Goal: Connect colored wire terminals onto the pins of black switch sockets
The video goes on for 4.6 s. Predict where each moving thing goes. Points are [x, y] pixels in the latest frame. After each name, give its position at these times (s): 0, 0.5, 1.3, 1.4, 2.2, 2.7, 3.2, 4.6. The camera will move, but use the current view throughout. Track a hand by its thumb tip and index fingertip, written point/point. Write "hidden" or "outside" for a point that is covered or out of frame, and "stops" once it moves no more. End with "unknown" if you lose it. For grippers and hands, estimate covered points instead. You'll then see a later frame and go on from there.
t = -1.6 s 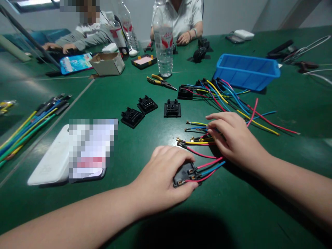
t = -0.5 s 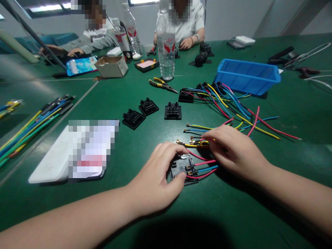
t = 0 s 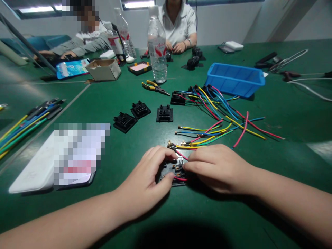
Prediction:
blue wire with terminal: [202, 136] [202, 136] [203, 133] [203, 133] [195, 140] [182, 153] [184, 156] [179, 160]
left hand: [170, 172]/[177, 163] [168, 174]/[177, 163] [169, 174]/[178, 164] [169, 174]/[178, 164] [174, 176]/[177, 163] [178, 173]/[174, 156] [172, 172]/[174, 158] [163, 166]/[171, 160]
right hand: [194, 173]/[185, 172] [225, 131]/[215, 133] [244, 126]/[230, 127] [240, 126]/[230, 127] [196, 141]/[194, 141] [197, 161]/[185, 155] [198, 160]/[190, 156] [198, 166]/[187, 163]

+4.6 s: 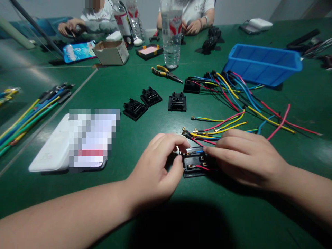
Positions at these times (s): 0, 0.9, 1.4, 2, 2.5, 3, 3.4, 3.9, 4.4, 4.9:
black switch socket with red and blue wires: [195, 163] [195, 163] [196, 163] [197, 162] [195, 163] [192, 160] [193, 155] [195, 155] [198, 156] [199, 159]
blue wire with terminal: [197, 151] [198, 152] [198, 152] [200, 151] [198, 151] [195, 152] [198, 154] [206, 160] [211, 165] [212, 167]
left hand: [178, 156]/[188, 150] [177, 159]/[190, 154] [179, 158]/[191, 155] [182, 163]/[191, 160] [184, 164]/[193, 160] [186, 156]/[191, 149] [190, 156]/[190, 141] [193, 161]/[195, 142] [191, 167]/[198, 145] [194, 172]/[201, 152]
right hand: [217, 159]/[205, 155] [217, 159]/[205, 155] [216, 160]/[204, 156] [216, 161]/[204, 156] [208, 173]/[200, 159] [208, 166]/[200, 157] [211, 162]/[202, 157] [214, 161]/[203, 142] [210, 168]/[203, 144] [213, 170]/[199, 150]

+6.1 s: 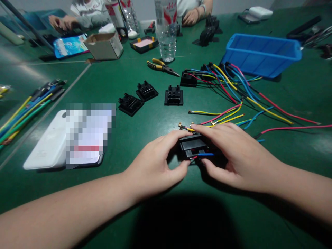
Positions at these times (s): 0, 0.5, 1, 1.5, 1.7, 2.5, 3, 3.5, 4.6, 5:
black switch socket with red and blue wires: [194, 147] [193, 150] [193, 151] [194, 152] [193, 152] [191, 150] [193, 151] [193, 151] [171, 135] [183, 107]
blue wire with terminal: [206, 155] [207, 156] [208, 156] [208, 157] [208, 157] [207, 155] [208, 156] [208, 158] [196, 127] [220, 99]
left hand: [185, 160]/[193, 136] [190, 166]/[196, 140] [190, 166]/[196, 142] [190, 166]/[197, 142] [190, 166]/[197, 143] [189, 159]/[195, 141] [192, 167]/[196, 141] [193, 167]/[196, 140] [162, 115]/[170, 130] [154, 110]/[169, 111]
right hand: [204, 158]/[190, 129] [207, 161]/[191, 135] [207, 161]/[193, 138] [209, 160]/[192, 139] [210, 160]/[193, 139] [205, 161]/[191, 136] [207, 162]/[191, 138] [205, 164]/[191, 142] [218, 138]/[210, 134] [232, 113]/[234, 120]

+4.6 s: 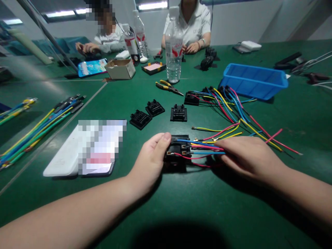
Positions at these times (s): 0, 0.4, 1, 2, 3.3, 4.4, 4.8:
black switch socket with red and blue wires: [178, 149] [188, 125] [199, 106] [201, 112] stops
blue wire with terminal: [200, 143] [220, 119] [223, 112] [224, 116] hidden hidden hidden
bunch of loose colored wires: [215, 136] [215, 136] [215, 136] [215, 136] [212, 142] [213, 144] [215, 145]
left hand: [171, 133]/[177, 145] [165, 128]/[176, 128] [176, 141]/[181, 141] [180, 147]/[183, 148] [213, 153]/[202, 122] [198, 133]/[201, 121] [198, 131]/[201, 121]
right hand: [219, 154]/[212, 150] [231, 132]/[234, 137] [235, 122]/[232, 117] [233, 122]/[233, 119] [215, 144]/[206, 134] [206, 149]/[212, 129] [211, 152]/[218, 132]

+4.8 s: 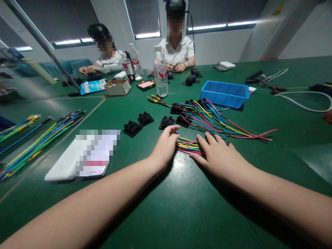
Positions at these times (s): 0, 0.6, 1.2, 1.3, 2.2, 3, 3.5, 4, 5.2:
black switch socket: [167, 123] [167, 123] [167, 123] [167, 123] [167, 123] [160, 130] [173, 163] [179, 171] [180, 170]
bunch of loose colored wires: [190, 146] [191, 146] [187, 147] [187, 147] [186, 147] [183, 146] [180, 145] [175, 146] [177, 143]
left hand: [178, 135]/[181, 128] [176, 134]/[179, 127] [171, 131]/[176, 126] [171, 131]/[175, 127] [175, 141]/[176, 132] [164, 137]/[164, 131] [180, 179]/[183, 168] [184, 182]/[182, 155] [177, 174]/[179, 164]
right hand: [191, 153]/[198, 137] [192, 152]/[200, 138] [187, 161]/[195, 138] [187, 161]/[196, 138] [190, 157]/[192, 138] [186, 155]/[182, 148] [186, 155]/[181, 148] [188, 157]/[178, 150] [190, 152]/[186, 153]

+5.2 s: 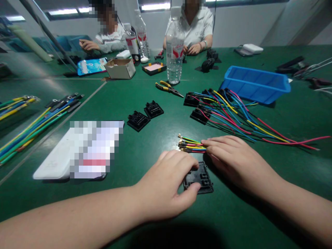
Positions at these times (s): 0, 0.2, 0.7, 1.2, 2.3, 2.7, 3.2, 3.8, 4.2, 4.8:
left hand: [197, 185]/[199, 173] [197, 185]/[199, 173] [197, 186]/[199, 173] [197, 185]/[199, 174] [197, 187]/[199, 175] [196, 187]/[199, 176] [197, 187]/[199, 176] [201, 189]/[199, 164] [203, 192]/[196, 158] [201, 189]/[191, 154]
right hand: [212, 157]/[205, 157] [211, 154]/[204, 149] [215, 154]/[206, 148] [214, 154]/[206, 148] [210, 158]/[203, 153] [209, 159]/[200, 149] [210, 161]/[199, 151] [209, 162]/[198, 152] [210, 162]/[200, 155] [210, 159]/[203, 150]

